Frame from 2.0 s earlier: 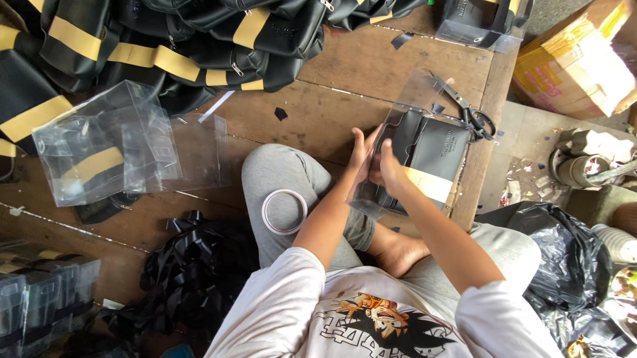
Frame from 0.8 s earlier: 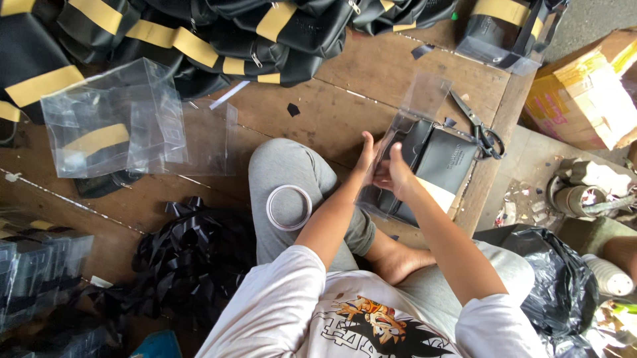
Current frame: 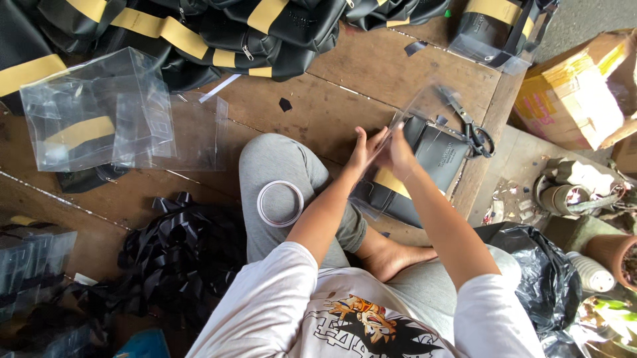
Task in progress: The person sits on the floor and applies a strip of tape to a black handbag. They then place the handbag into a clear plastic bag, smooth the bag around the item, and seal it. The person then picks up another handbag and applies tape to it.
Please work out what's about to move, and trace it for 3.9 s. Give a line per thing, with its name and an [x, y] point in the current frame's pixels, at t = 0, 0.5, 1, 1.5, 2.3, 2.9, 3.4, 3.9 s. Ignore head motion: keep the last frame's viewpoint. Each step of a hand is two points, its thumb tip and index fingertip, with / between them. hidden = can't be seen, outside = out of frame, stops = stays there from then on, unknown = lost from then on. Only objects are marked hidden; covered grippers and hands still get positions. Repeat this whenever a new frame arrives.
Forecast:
clear plastic box: [402, 151] [409, 152] [409, 153] [412, 151] [416, 157] [421, 164] [425, 161] [428, 142]
left hand: [357, 124]/[388, 123] [365, 125]/[394, 124] [368, 127]/[395, 126] [371, 127]/[396, 124] [363, 127]/[393, 121] [366, 126]/[389, 129] [369, 153]/[364, 151] [346, 158]/[358, 144]
right hand: [398, 117]/[375, 133] [400, 131]/[373, 145] [395, 144]/[375, 156] [396, 134]/[380, 141] [398, 147]/[373, 153] [489, 190]/[482, 180] [460, 198]/[472, 190] [436, 207]/[453, 195]

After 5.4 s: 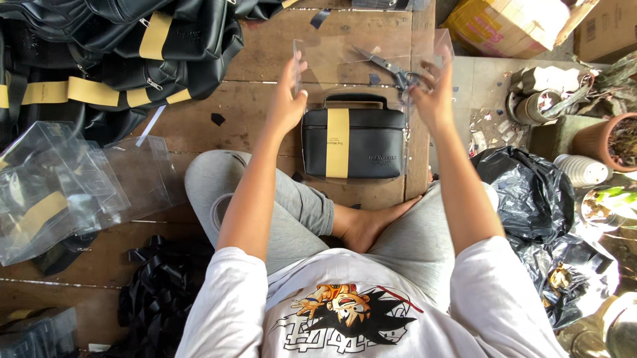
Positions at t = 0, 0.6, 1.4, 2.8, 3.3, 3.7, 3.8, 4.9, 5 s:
black handbag with tan paper band: [353, 142] [353, 142] [353, 142] [350, 120] [349, 117] [351, 120] [351, 118] [346, 112] [345, 110]
clear plastic box: [370, 68] [362, 112] [362, 145] [353, 117] [352, 113] [354, 115] [353, 114] [348, 107] [347, 106]
left hand: [300, 95]/[300, 54] [300, 129]/[298, 101] [313, 99]/[284, 102] [329, 143]/[330, 156] [329, 141]/[307, 148] [329, 156]/[326, 112] [326, 155]/[325, 111] [307, 136]/[322, 115] [307, 137]/[322, 115]
right hand: [411, 88]/[442, 50] [417, 128]/[418, 105] [417, 144]/[412, 126] [394, 149]/[398, 150] [392, 147]/[406, 142] [366, 160]/[360, 131] [364, 156]/[358, 130] [374, 142]/[364, 131] [374, 140]/[367, 131]

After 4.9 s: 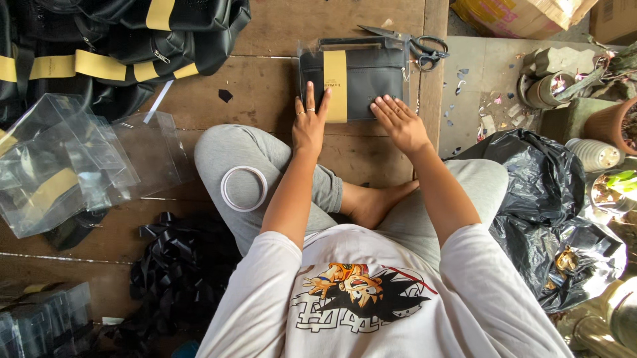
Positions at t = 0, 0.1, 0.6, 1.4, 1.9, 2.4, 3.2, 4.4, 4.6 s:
black handbag with tan paper band: [352, 85] [352, 83] [352, 78] [351, 87] [358, 93] [361, 93] [360, 95] [355, 122] [356, 122]
clear plastic box: [354, 81] [354, 79] [353, 75] [354, 85] [361, 89] [363, 90] [363, 91] [358, 120] [360, 121]
left hand: [312, 113]/[328, 89] [312, 114]/[328, 89] [314, 115]/[318, 86] [330, 131]/[333, 132] [333, 127]/[336, 129] [335, 126]/[335, 128] [336, 130]/[338, 132] [331, 77]/[329, 73] [329, 79]/[322, 81]
right hand: [381, 117]/[371, 106] [381, 116]/[374, 106] [321, 116]/[319, 85] [311, 59]/[314, 49] [319, 51]/[322, 51] [321, 53]/[324, 56] [329, 51]/[328, 56] [330, 81]/[329, 72] [332, 81]/[329, 76]

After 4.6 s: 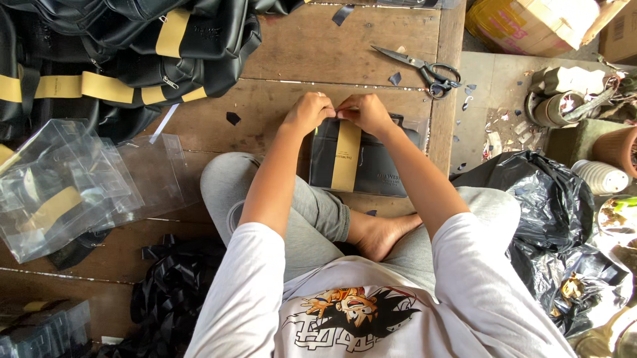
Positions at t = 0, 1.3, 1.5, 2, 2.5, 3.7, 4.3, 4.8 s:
black handbag with tan paper band: [361, 156] [366, 156] [366, 155] [370, 158] [368, 160] [381, 145] [370, 142] [360, 143]
clear plastic box: [365, 155] [369, 154] [369, 153] [374, 156] [372, 157] [386, 139] [373, 134] [363, 138]
left hand: [336, 113]/[329, 114] [363, 112]/[371, 98] [374, 118]/[379, 111] [364, 110]/[362, 114] [334, 131]/[317, 135] [333, 133]/[319, 119] [327, 148]/[305, 126] [303, 145]/[281, 125]
right hand: [339, 115]/[336, 110] [395, 117]/[392, 106] [390, 118]/[388, 112] [408, 109]/[409, 104] [426, 162]/[427, 160] [453, 184]/[472, 118] [441, 167]/[457, 120] [422, 179]/[415, 146]

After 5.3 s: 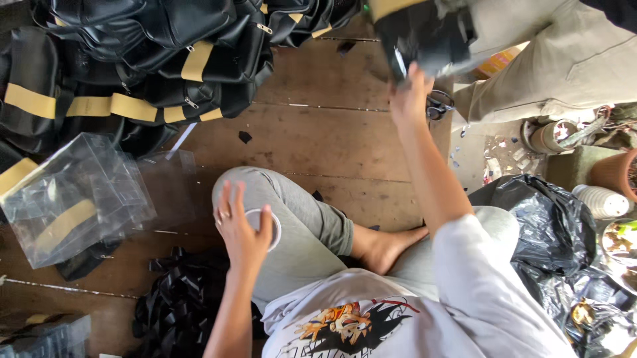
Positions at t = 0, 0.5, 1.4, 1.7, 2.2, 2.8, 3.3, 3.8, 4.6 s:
black handbag with tan paper band: [418, 30] [404, 5] [404, 5] [404, 5] [404, 5] hidden hidden hidden hidden
clear plastic box: [419, 32] [405, 11] [405, 11] [405, 11] [405, 11] hidden hidden hidden hidden
clear plastic box: [78, 199] [78, 199] [89, 196] [99, 199] stops
black handbag with tan paper band: hidden hidden hidden hidden hidden [320, 81] [406, 129] [421, 147] [380, 171]
left hand: [266, 207]/[240, 184] [161, 215]/[166, 212] [117, 194]/[132, 190] [138, 127]/[149, 126] [91, 0]/[83, 7] [235, 129]/[211, 104] [306, 169]/[301, 135] [322, 174]/[323, 150] [368, 143]/[365, 113]
right hand: [413, 65]/[430, 72] [402, 30]/[399, 42] [424, 187]/[417, 179] [425, 190]/[418, 183] [431, 193]/[426, 188] [405, 196]/[447, 170] [392, 274]/[384, 242] [399, 210]/[408, 182] [401, 194]/[382, 185]

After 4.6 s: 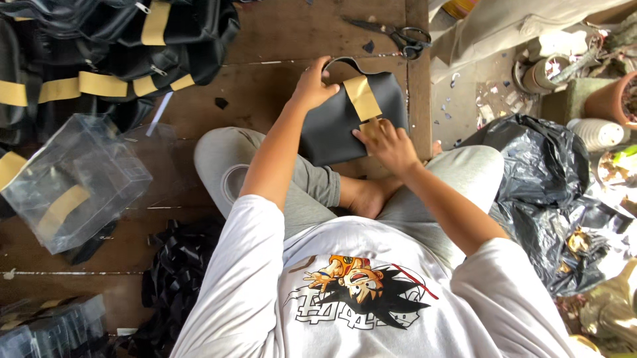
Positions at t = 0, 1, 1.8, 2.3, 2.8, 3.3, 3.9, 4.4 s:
left hand: [339, 91]/[331, 59] [365, 108]/[353, 97] [360, 117]/[360, 112] [359, 120]/[345, 103] [358, 124]/[357, 84] [361, 115]/[371, 87] [363, 120]/[370, 86] [363, 120]/[371, 88]
right hand: [374, 136]/[354, 129] [380, 138]/[391, 130] [378, 137]/[371, 109] [375, 138]/[366, 111] [375, 136]/[385, 111] [370, 138]/[394, 97] [372, 136]/[388, 101] [361, 137]/[386, 104]

